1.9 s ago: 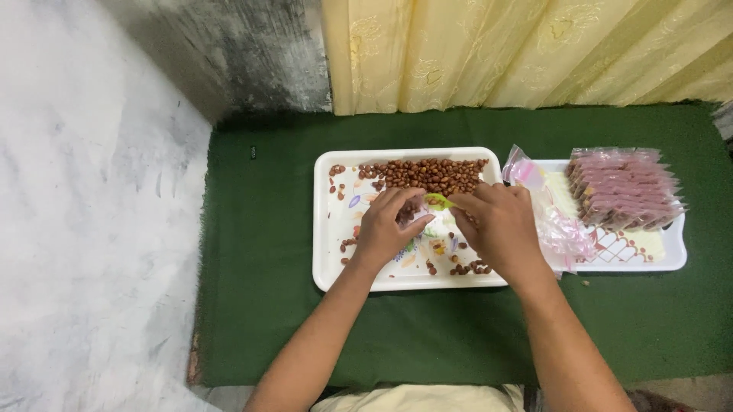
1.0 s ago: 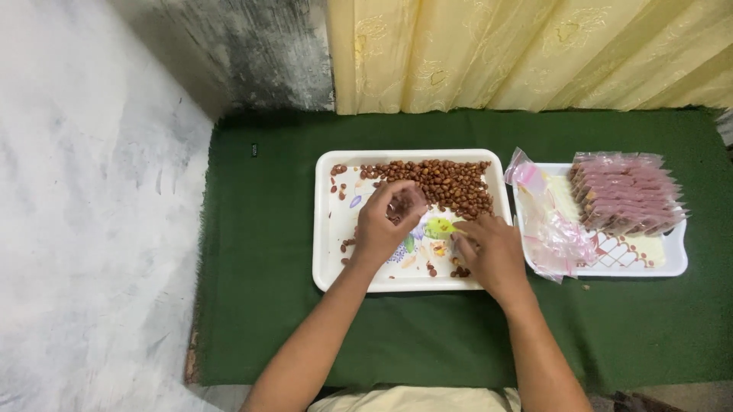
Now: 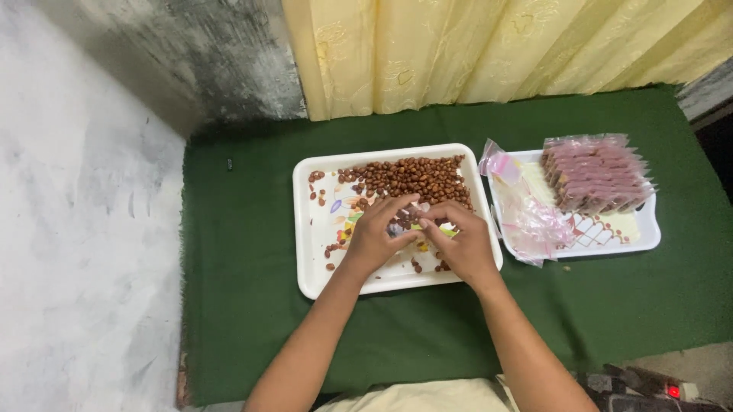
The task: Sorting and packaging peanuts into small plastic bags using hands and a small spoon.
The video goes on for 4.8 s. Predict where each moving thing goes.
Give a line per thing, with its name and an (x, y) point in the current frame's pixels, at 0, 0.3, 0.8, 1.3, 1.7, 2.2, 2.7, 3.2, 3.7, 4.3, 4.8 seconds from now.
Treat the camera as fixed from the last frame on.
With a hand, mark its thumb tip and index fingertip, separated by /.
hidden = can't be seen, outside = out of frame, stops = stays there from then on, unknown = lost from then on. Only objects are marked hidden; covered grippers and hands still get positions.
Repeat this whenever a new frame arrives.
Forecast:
small clear plastic bag: (410, 217) (408, 221) (409, 224) (548, 217) (586, 202) (577, 197) (581, 196) (577, 201) stops
left hand: (423, 233)/(420, 197) (421, 232)/(414, 198) (420, 237)/(418, 202) (423, 238)/(425, 205) (419, 232)/(425, 207) (421, 233)/(427, 213) stops
right hand: (421, 223)/(422, 220) (427, 226)/(430, 220) (424, 232)/(425, 221) (552, 216)/(549, 212) (590, 204)/(589, 196) (587, 203)/(581, 194) (588, 204)/(585, 190) (575, 223)/(572, 218) (580, 221)/(575, 216) (552, 232)/(546, 221) (571, 228)/(577, 214)

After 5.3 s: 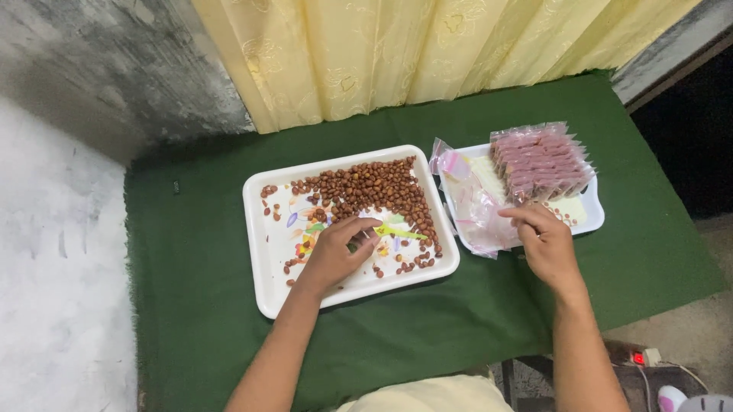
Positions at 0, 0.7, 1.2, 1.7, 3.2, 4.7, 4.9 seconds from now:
small clear plastic bag: (504, 223) (508, 221) (365, 228) (367, 228) (362, 229) (356, 223) (356, 222)
left hand: (375, 242)/(380, 225) (375, 243)/(380, 226) (387, 256)/(370, 200) (379, 247)/(376, 207) (376, 240)/(372, 209) (370, 231)/(361, 200) (368, 230)/(360, 200)
right hand: (524, 226)/(501, 214) (515, 224)/(505, 203) (377, 224)/(368, 198) (378, 217)/(374, 187) (373, 224)/(374, 186) (369, 223)/(374, 206) (369, 223)/(374, 207)

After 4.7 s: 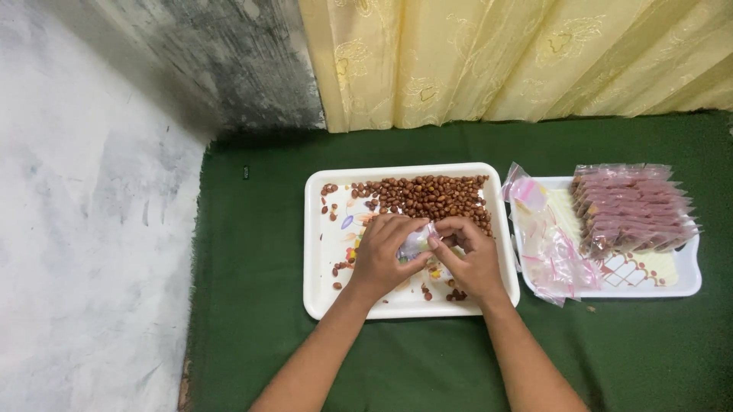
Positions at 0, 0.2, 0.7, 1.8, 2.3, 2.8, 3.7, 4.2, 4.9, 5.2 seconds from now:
left hand: (431, 252)/(427, 220) (429, 251)/(427, 219) (427, 251)/(426, 219) (431, 253)/(428, 220) (421, 238)/(423, 234) (414, 232)/(421, 229) (417, 235)/(423, 228) (415, 235)/(420, 220) (434, 253)/(429, 213) (428, 250)/(429, 219)
right hand: (429, 243)/(437, 225) (430, 243)/(437, 226) (430, 243)/(438, 225) (432, 242)/(434, 239) (428, 253)/(433, 226) (423, 251)/(430, 236) (428, 248)/(428, 241) (433, 244)/(434, 238) (437, 241)/(431, 234) (431, 250)/(423, 240)

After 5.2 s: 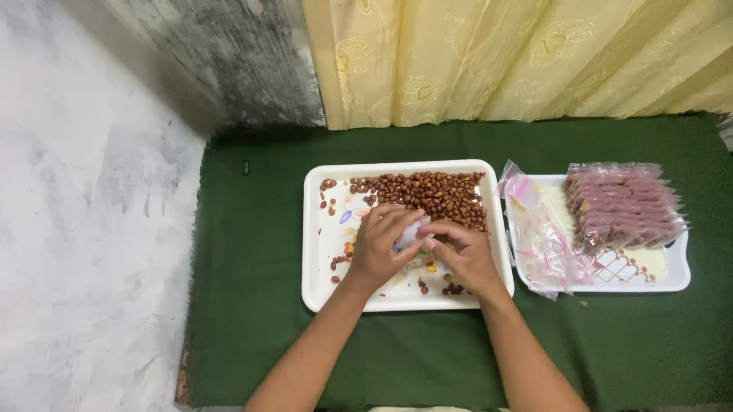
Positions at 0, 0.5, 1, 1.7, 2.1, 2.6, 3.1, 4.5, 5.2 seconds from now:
small yellow-green plastic spoon: (434, 242) (434, 242) (433, 246) (432, 250) (436, 235) (456, 242) (439, 244) (449, 256) (446, 255)
small clear plastic bag: (411, 233) (420, 227) (408, 239) (397, 223) (399, 225) (406, 229) (409, 237) (408, 232) (404, 229)
left hand: (425, 242)/(426, 211) (414, 230)/(411, 200) (426, 246)/(427, 220) (415, 228)/(404, 201) (415, 229)/(405, 204) (421, 237)/(415, 210) (428, 247)/(425, 217) (425, 241)/(417, 214) (422, 235)/(412, 209)
right hand: (427, 243)/(420, 233) (439, 229)/(429, 225) (425, 244)/(415, 239) (446, 257)/(449, 249) (449, 235)/(454, 234) (466, 243)/(469, 236) (457, 245)/(456, 233) (456, 262)/(455, 256) (460, 266)/(456, 260)

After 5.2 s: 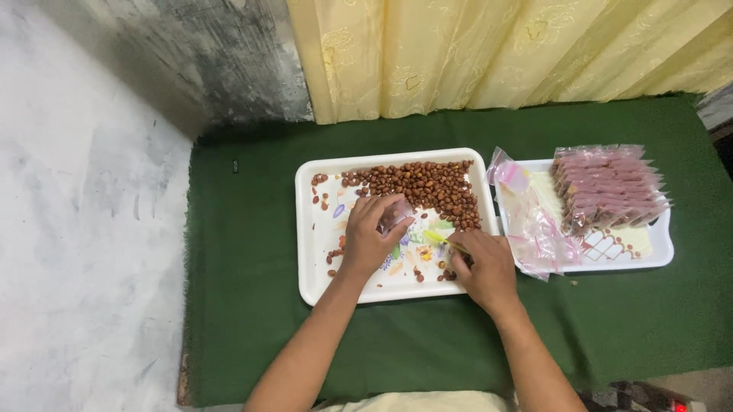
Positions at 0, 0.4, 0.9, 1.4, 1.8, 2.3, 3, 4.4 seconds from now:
small yellow-green plastic spoon: (439, 238) (429, 240) (433, 235) (432, 233) (452, 222) (473, 253) (462, 222) (433, 221)
left hand: (414, 221)/(403, 196) (414, 222)/(403, 199) (416, 223)/(406, 199) (416, 225)/(407, 202) (416, 226)/(408, 202) (415, 226)/(408, 203) (417, 229)/(410, 204) (418, 234)/(414, 207)
right hand: (453, 251)/(449, 245) (444, 255)/(449, 245) (455, 250)/(456, 247) (445, 245)/(449, 243) (471, 246)/(467, 237) (492, 261)/(485, 251) (476, 236)/(472, 222) (448, 230)/(440, 219)

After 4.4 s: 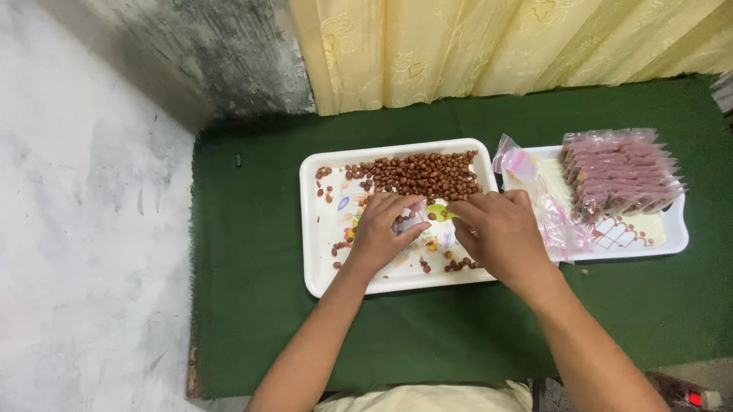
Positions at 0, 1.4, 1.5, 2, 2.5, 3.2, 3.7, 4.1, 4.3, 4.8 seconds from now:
small yellow-green plastic spoon: (442, 213) (451, 206) (454, 205) (434, 212) (466, 211) (436, 201) (460, 206) (439, 208) (436, 209) (456, 205)
small clear plastic bag: (410, 217) (406, 213) (407, 214) (409, 220) (408, 219) (404, 216) (407, 218) (409, 220) (405, 216) (393, 211)
left hand: (426, 227)/(422, 198) (418, 218)/(411, 196) (422, 220)/(415, 196) (425, 229)/(423, 201) (425, 227)/(421, 200) (425, 225)/(417, 197) (425, 225)/(418, 197) (426, 227)/(423, 199) (426, 223)/(420, 197) (392, 196)/(396, 182)
right hand: (457, 222)/(449, 211) (462, 217)/(455, 204) (467, 216)/(458, 205) (454, 221)/(440, 213) (485, 227)/(473, 212) (450, 211)/(445, 202) (476, 218)/(465, 205) (457, 219)/(446, 213) (456, 221)/(444, 216) (471, 219)/(461, 208)

